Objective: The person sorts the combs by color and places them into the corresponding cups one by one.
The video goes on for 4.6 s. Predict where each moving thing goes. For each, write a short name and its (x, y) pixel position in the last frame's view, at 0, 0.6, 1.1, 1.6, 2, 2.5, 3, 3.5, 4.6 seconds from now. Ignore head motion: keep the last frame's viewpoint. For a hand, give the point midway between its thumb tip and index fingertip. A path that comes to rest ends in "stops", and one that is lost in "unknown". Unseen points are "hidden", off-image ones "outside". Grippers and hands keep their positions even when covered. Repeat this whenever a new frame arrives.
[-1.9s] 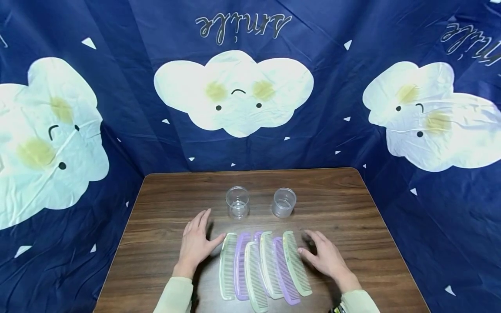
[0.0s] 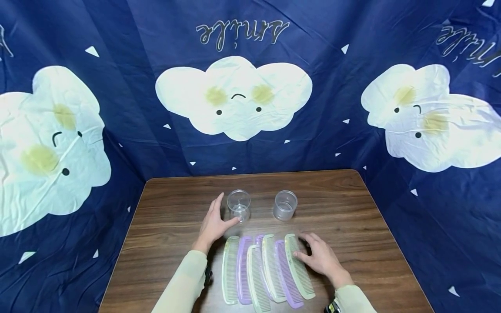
right hand: (290, 245) (286, 244) (284, 242) (281, 242) (281, 242) (285, 240) (286, 240) (284, 239) (290, 240)

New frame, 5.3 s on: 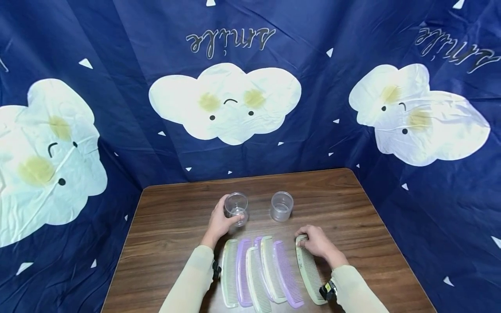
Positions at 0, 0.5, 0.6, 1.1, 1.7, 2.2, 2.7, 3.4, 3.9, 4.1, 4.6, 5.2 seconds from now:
pale green comb: (308, 270) (309, 271) (308, 271) (308, 269) (304, 261) (304, 255) (293, 238) (291, 227) (285, 224) (286, 225) (276, 221) (269, 213)
right hand: (291, 242) (294, 243) (293, 242) (295, 241) (296, 234) (298, 231) (298, 222) (298, 216) (296, 216) (294, 216) (287, 212) (282, 205)

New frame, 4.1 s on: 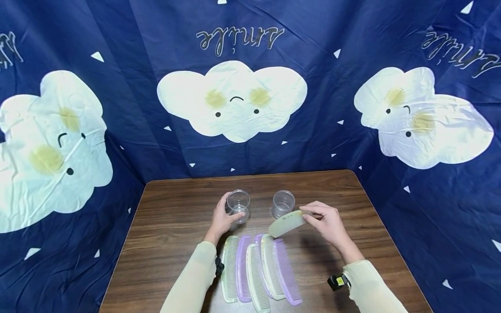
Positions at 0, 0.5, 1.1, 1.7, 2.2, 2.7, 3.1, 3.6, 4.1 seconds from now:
pale green comb: (288, 223) (279, 218) (272, 210) (266, 198) (261, 191) (255, 190) (251, 188) (247, 191) (245, 195)
right hand: (296, 214) (290, 210) (285, 203) (280, 192) (271, 184) (259, 181) (254, 177) (247, 176) (241, 180)

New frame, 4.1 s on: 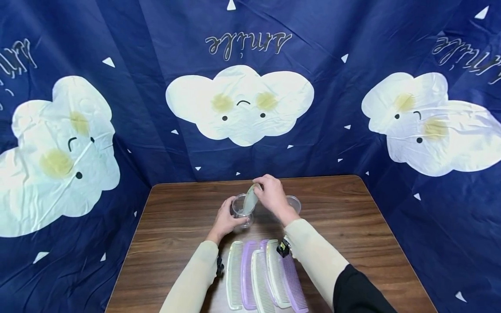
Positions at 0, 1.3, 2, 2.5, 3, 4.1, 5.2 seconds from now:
right hand: (247, 184) (257, 191) (267, 207) (268, 218) (268, 226) (267, 238) (266, 247)

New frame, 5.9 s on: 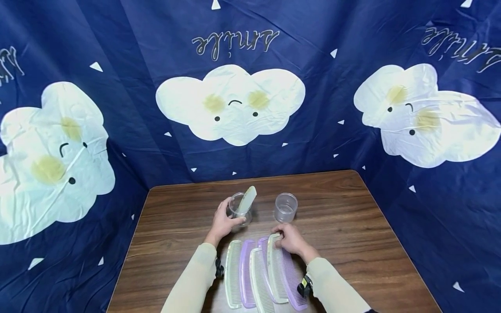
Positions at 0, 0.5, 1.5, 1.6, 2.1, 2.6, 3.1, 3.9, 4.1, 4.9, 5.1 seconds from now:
pale green comb: (276, 269) (277, 269) (274, 262) (274, 260) (269, 255) (264, 246) (261, 236) (258, 217) (257, 214) (255, 201) (256, 199)
right hand: (267, 241) (268, 241) (268, 236) (267, 235) (267, 231) (268, 227) (267, 219) (267, 204) (266, 201) (265, 191) (265, 190)

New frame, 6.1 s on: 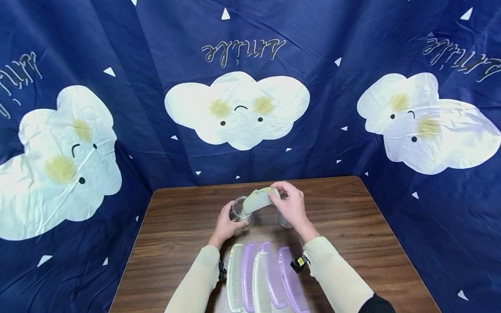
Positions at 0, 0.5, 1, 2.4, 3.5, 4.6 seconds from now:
pale green comb: (259, 200) (255, 200) (252, 200) (248, 203) stops
right hand: (263, 191) (258, 189) (252, 188) (243, 192) (245, 193) (253, 190)

